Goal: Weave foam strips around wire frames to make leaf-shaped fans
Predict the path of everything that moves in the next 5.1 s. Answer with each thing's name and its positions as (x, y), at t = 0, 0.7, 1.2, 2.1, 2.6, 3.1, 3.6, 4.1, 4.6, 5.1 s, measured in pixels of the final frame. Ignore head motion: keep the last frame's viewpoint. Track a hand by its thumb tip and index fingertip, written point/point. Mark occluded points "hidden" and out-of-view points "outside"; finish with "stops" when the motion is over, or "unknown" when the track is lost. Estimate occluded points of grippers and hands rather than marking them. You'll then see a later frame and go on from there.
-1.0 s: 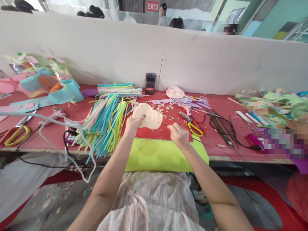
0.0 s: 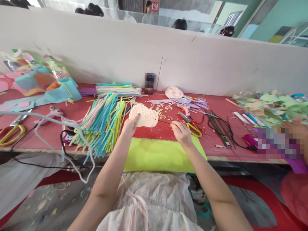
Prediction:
yellow and peach woven fan with wire stem: (145, 116) (148, 113) (145, 113) (140, 111) (141, 105) (143, 106) (143, 105) (143, 105) (144, 102) (149, 101)
left hand: (140, 115)/(139, 113) (137, 114)/(137, 107) (138, 115)/(140, 112) (138, 109)/(135, 107) (139, 103)/(136, 103) (141, 105)/(138, 103) (141, 104)/(138, 102) (142, 104)/(139, 102) (140, 99)/(139, 97) (147, 97)/(145, 96)
right hand: (174, 128)/(169, 125) (174, 125)/(175, 127) (170, 130)/(170, 130) (161, 137)/(161, 138) (158, 133)/(158, 136) (164, 135)/(161, 134) (162, 132)/(162, 136) (161, 135)/(159, 136) (160, 136)/(159, 136) (164, 135)/(165, 139)

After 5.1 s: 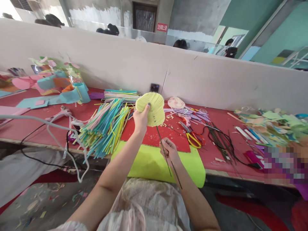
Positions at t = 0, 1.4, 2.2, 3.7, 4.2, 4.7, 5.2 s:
yellow and peach woven fan with wire stem: (151, 108) (155, 109) (151, 109) (147, 110) (146, 110) (151, 110) (160, 105)
left hand: (150, 105)/(148, 104) (155, 106)/(152, 106) (152, 108)/(149, 106) (148, 109)/(145, 108) (146, 109)/(143, 108) (148, 109)/(147, 108) (139, 109)/(147, 107)
right hand: (162, 141)/(163, 146) (165, 143)/(163, 142) (161, 145)/(160, 144) (157, 142)/(155, 143) (156, 139)/(155, 142) (162, 143)/(161, 142) (165, 140)/(164, 137)

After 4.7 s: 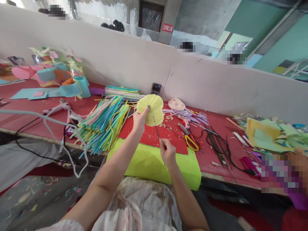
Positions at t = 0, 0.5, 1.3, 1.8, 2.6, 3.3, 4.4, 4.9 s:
yellow and peach woven fan with wire stem: (152, 109) (161, 105) (146, 109) (145, 126) (139, 134) (143, 134) (125, 121) (164, 125)
left hand: (149, 107)/(147, 106) (139, 107)/(148, 106) (147, 111)/(145, 108) (138, 123)/(135, 115) (153, 140)/(153, 131) (139, 133)/(140, 126) (130, 124)/(128, 117) (123, 112)/(133, 108)
right hand: (161, 143)/(159, 142) (164, 140)/(163, 137) (159, 140)/(157, 144) (172, 134)/(170, 133) (154, 138)/(155, 128) (164, 137)/(162, 130) (183, 139)/(181, 139) (194, 139)/(192, 140)

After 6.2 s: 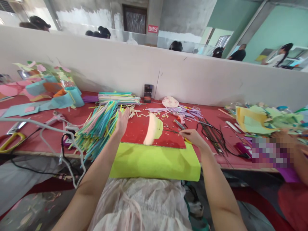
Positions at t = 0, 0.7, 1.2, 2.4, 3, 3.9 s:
yellow and peach woven fan with wire stem: (154, 128) (147, 130) (145, 113) (135, 114) (139, 111) (137, 125)
right hand: (180, 134)/(179, 135) (177, 134)/(176, 137) (177, 132)/(175, 135) (164, 142)/(162, 141) (166, 139)/(164, 139) (170, 132)/(169, 132)

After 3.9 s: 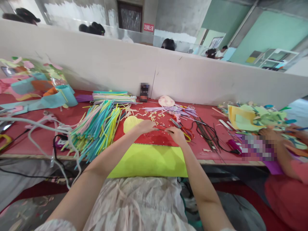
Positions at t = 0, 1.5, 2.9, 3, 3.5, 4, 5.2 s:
yellow and peach woven fan with wire stem: (133, 124) (137, 110) (144, 91) (145, 91) (149, 90) (160, 102) (154, 97)
left hand: (158, 130)/(156, 130) (157, 123)/(158, 123) (151, 118)/(152, 119) (152, 119)/(153, 119) (152, 123)/(154, 116) (155, 132)/(158, 127) (151, 125)/(153, 123)
right hand: (167, 131)/(165, 131) (164, 124)/(162, 124) (152, 141)/(149, 140) (151, 138)/(148, 138) (156, 130)/(152, 132) (157, 116)/(155, 117) (156, 125)/(158, 122)

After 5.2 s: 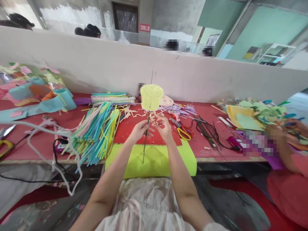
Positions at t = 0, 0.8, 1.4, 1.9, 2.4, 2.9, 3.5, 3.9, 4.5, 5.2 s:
yellow and peach woven fan with wire stem: (152, 98) (163, 107) (164, 109) (137, 90) (151, 87) (145, 87) (151, 96) (151, 95) (147, 130) (147, 131)
pink fan with flower decorations: (167, 101) (167, 101) (167, 101) (167, 101) (170, 88) (170, 85) (159, 74) (159, 74) (157, 77) (155, 80)
left hand: (150, 125)/(152, 123) (155, 134)/(156, 134) (155, 134)/(155, 135) (139, 114)/(140, 114) (150, 109)/(151, 110) (147, 107)/(148, 109) (155, 114)/(157, 111) (153, 113)/(155, 109) stops
right hand: (155, 125)/(157, 122) (163, 108)/(163, 105) (162, 111)/(163, 109) unknown

